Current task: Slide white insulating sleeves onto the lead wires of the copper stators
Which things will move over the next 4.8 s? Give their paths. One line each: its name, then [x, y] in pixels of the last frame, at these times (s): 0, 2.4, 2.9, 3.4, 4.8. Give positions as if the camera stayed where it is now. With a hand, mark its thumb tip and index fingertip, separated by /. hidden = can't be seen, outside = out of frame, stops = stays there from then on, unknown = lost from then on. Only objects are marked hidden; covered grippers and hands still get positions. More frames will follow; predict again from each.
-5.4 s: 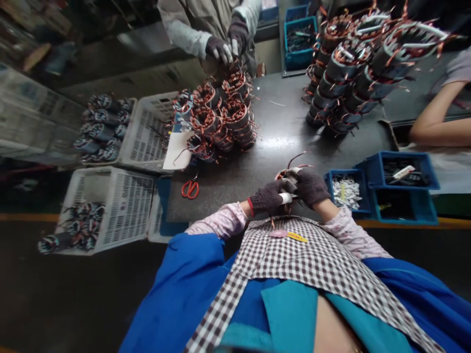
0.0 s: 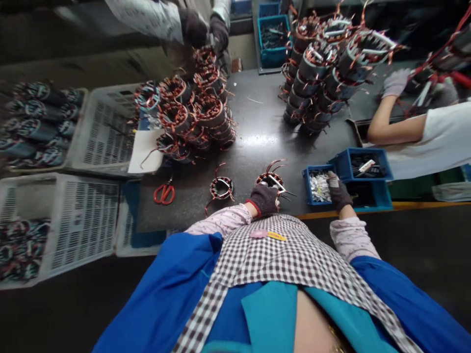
copper-wound stator: [270, 186] [262, 192] [272, 188] [271, 186] [270, 184]
left hand: [277, 202]/[274, 194] [263, 189]/[257, 167] [266, 179]/[265, 170] [271, 172]/[269, 170] [270, 179]/[268, 164]
right hand: [329, 171]/[324, 174] [255, 186]/[258, 182] [285, 177]/[292, 177] [269, 165]/[271, 164] [272, 178]/[271, 176]

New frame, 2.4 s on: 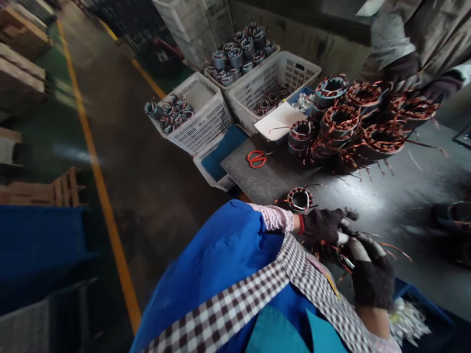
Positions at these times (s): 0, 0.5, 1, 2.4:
left hand: [350, 252]/[361, 227] [351, 242]/[358, 234] [366, 243]/[364, 239] [356, 246]/[366, 231]
right hand: [349, 244]/[349, 240] [399, 279]/[397, 281] [382, 242]/[380, 241] [359, 248]/[359, 245]

